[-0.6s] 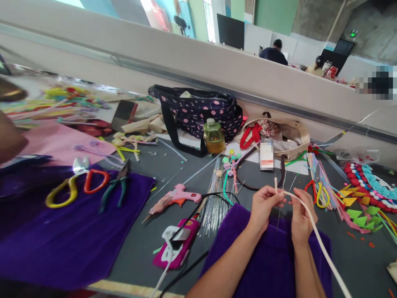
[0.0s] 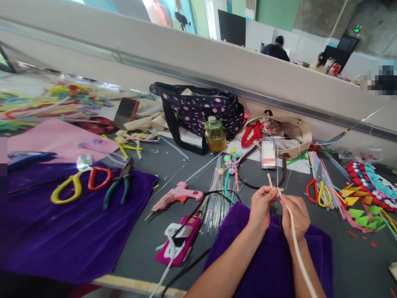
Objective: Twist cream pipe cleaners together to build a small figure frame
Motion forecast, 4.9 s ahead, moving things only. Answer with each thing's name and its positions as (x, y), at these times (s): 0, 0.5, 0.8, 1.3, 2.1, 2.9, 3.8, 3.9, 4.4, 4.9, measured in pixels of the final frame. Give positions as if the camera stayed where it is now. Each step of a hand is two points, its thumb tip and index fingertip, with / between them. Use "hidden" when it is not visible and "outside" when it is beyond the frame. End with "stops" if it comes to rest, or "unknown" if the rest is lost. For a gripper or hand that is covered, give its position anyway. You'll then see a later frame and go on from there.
left hand: (278, 189)/(275, 193) (280, 188)/(277, 189) (279, 188)/(275, 190) (279, 189)/(276, 184) (289, 202)/(287, 190) (290, 200)/(293, 195) (290, 201)/(288, 199) (290, 201)/(288, 199) (290, 201)/(287, 198) (291, 201)/(286, 203)
right hand: (283, 203)/(281, 197) (281, 206)/(279, 197) (280, 207)/(277, 197) (282, 207)/(273, 198) (290, 193)/(290, 196) (289, 194)/(290, 195) (289, 195)/(289, 195) (290, 194)/(289, 195) (290, 193)/(288, 196) (293, 193)/(289, 194)

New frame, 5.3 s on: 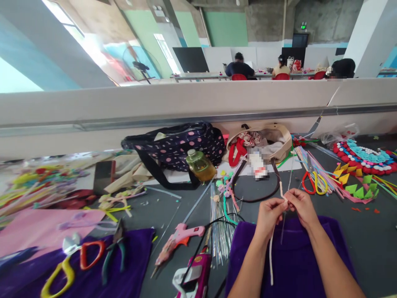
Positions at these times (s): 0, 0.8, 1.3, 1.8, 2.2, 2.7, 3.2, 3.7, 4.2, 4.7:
cream pipe cleaner twisted on thin wires: (285, 199) (286, 202) (281, 199) (274, 198) (274, 198) (273, 202) (274, 199) (273, 196) (275, 199) (278, 202)
left hand: (289, 203)/(288, 205) (287, 204)/(287, 208) (287, 203)/(284, 200) (275, 197)/(273, 197) (273, 198)/(270, 200) (270, 200)/(269, 202) (273, 198)/(271, 200) (272, 196)/(273, 198) (273, 195)/(271, 198) (277, 198)/(275, 200)
right hand: (286, 194)/(286, 199) (287, 195)/(287, 201) (283, 197)/(285, 202) (278, 202)/(278, 200) (270, 209)/(268, 203) (276, 207)/(278, 207) (281, 202)/(283, 206) (279, 205)/(279, 209) (286, 206)/(283, 207) (280, 202)/(280, 202)

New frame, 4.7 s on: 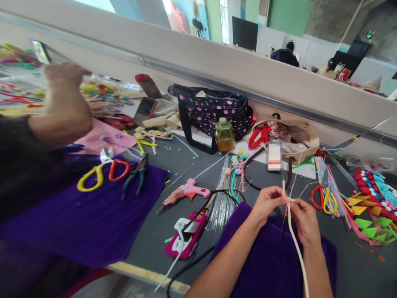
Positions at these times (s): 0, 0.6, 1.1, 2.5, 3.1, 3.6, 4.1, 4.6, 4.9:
cream pipe cleaner twisted on thin wires: (288, 203) (291, 197) (296, 199) (290, 202) (294, 210) (295, 211) (293, 208) (285, 199) (284, 200)
left hand: (291, 199)/(287, 199) (293, 202)/(289, 198) (296, 207)/(291, 206) (293, 199)/(290, 201) (299, 208)/(294, 209) (300, 210)/(295, 211) (297, 206)/(293, 206) (287, 197)/(286, 197) (287, 198)/(286, 198)
right hand: (289, 204)/(289, 204) (292, 200)/(289, 199) (295, 201)/(295, 205) (295, 200)/(296, 199) (311, 197)/(309, 195) (314, 197)/(311, 197) (314, 196)/(309, 196) (284, 208)/(282, 206) (279, 207)/(277, 207)

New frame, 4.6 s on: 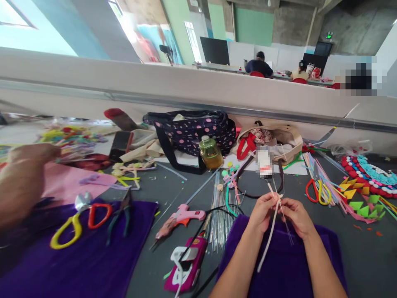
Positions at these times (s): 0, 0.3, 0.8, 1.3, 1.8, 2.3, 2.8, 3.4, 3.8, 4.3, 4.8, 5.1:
cream pipe cleaner twisted on thin wires: (279, 200) (279, 202) (279, 202) (279, 201) (277, 200) (279, 202) (280, 202) (278, 202) (287, 195) (289, 194) (281, 200) (280, 202)
left hand: (280, 198)/(279, 198) (280, 198)/(280, 199) (279, 196)/(278, 199) (280, 197)/(278, 199) (278, 198)/(278, 197) (279, 198)/(278, 199) (279, 197)/(279, 198) (282, 197)/(280, 199) (287, 202)/(285, 202) (286, 199)/(285, 199) (281, 196)/(280, 198) (279, 196)/(280, 199)
right hand: (279, 209)/(277, 208) (275, 209)/(274, 210) (279, 205)/(280, 210) (281, 206)/(283, 211) (280, 206)/(282, 212) (282, 205)/(281, 207) (280, 203)/(280, 205) (280, 204)/(280, 208) (289, 199)/(289, 204) (290, 197)/(290, 200) (281, 204)/(281, 205) (282, 204)/(278, 204)

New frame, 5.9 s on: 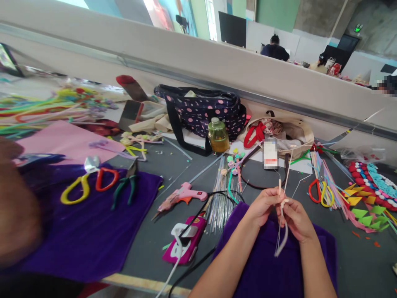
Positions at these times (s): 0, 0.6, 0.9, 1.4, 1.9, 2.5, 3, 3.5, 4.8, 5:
cream pipe cleaner twisted on thin wires: (283, 203) (280, 193) (281, 198) (281, 199) (281, 199) (293, 192) (288, 190) (288, 188) (283, 196) (282, 193)
left hand: (287, 197)/(285, 200) (282, 192)/(283, 197) (283, 191)/(280, 195) (285, 192)/(282, 196) (286, 192)/(283, 196) (293, 201)/(292, 195) (290, 197)/(288, 192) (290, 196)/(288, 190) (285, 191)/(281, 196) (284, 190)/(281, 198)
right hand: (282, 206)/(278, 207) (281, 201)/(281, 205) (283, 201)/(280, 205) (282, 204)/(281, 204) (281, 203)/(281, 205) (292, 196)/(290, 195) (290, 197)/(289, 197) (290, 197)/(288, 197) (285, 200)/(284, 203) (284, 201)/(283, 203)

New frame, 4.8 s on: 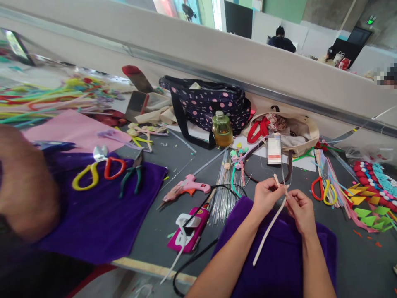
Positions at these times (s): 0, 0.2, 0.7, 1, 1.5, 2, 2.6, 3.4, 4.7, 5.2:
left hand: (288, 187)/(283, 192) (287, 187)/(283, 194) (289, 192)/(292, 188) (289, 192)/(286, 194) (288, 187)/(282, 192) (289, 193)/(294, 187) (291, 194)/(291, 186) (291, 190)/(285, 185) (289, 189)/(291, 180) (290, 191)/(287, 190)

